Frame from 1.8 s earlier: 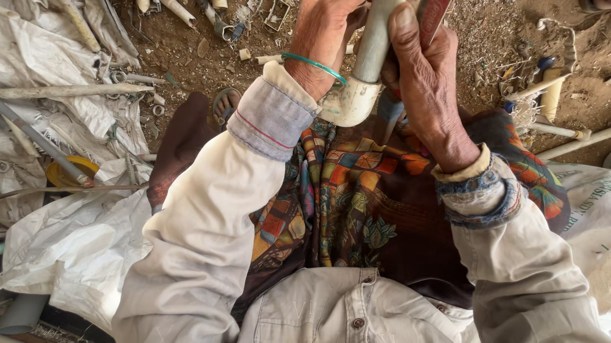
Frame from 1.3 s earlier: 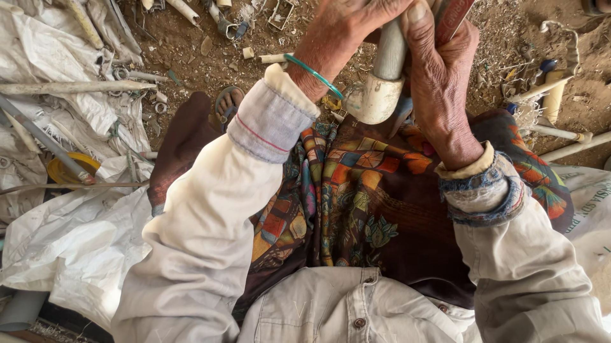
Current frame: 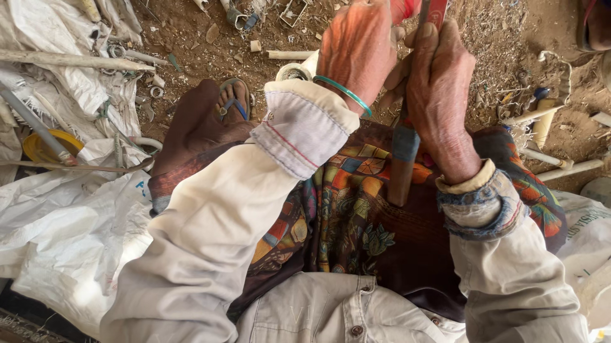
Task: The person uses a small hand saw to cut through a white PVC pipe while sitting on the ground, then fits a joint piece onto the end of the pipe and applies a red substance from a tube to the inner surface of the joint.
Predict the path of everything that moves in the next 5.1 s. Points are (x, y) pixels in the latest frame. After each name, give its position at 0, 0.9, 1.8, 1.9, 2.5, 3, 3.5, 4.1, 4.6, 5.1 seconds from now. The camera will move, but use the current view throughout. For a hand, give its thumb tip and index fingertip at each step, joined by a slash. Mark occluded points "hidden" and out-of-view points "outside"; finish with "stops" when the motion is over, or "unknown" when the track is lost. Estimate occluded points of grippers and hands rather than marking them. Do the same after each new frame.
grey PVC pipe with white elbow and red-taped end: (348, 46) (342, 44) (329, 30) (340, 48) (333, 41) (333, 40) (331, 39) outside (372, 49) (432, 37)
red saw blade tool with blue tape wrap: (418, 81) (411, 90) (400, 82) (406, 86) (404, 87) (403, 85) (402, 85) (440, 64) (426, 44) (413, 61)
left hand: (392, 24)/(392, 11) (384, 14)/(378, 20) (361, 14)/(361, 22) (368, 23)/(366, 23) (363, 20)/(356, 21) (364, 25)/(361, 22) (364, 21)/(359, 22) outside outside unknown
right hand: (428, 27)/(414, 42) (406, 19)/(410, 31) (394, 19)/(397, 34) (399, 14)/(399, 32) (391, 25)/(397, 33) (400, 29)/(413, 22) (393, 35)/(400, 17) outside/(439, 12) (403, 21)/(394, 44) (397, 37)/(397, 29)

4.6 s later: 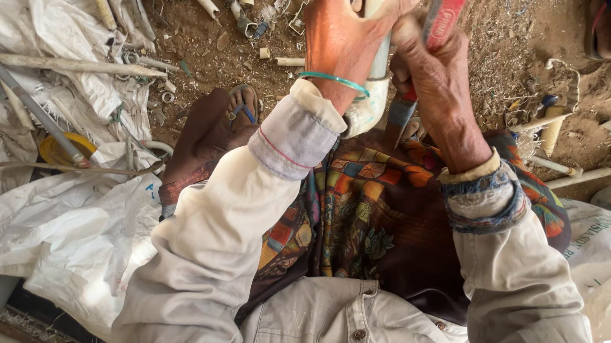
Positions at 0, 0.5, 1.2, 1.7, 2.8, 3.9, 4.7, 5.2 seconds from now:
grey PVC pipe with white elbow and red-taped end: (378, 57) (436, 47) (497, 37) (483, 62) (468, 70) (441, 81) (446, 81) (417, 93)
red saw blade tool with blue tape wrap: (428, 52) (417, 69) (487, 76) hidden (440, 130) (435, 135) (428, 145) (411, 148)
right hand: (405, 31)/(398, 52) (402, 46)/(401, 39) (558, 35)/(546, 53) (531, 50)/(523, 62) (492, 63)/(484, 65) (419, 92)/(426, 63) (426, 120)/(426, 97) (401, 84)/(399, 71)

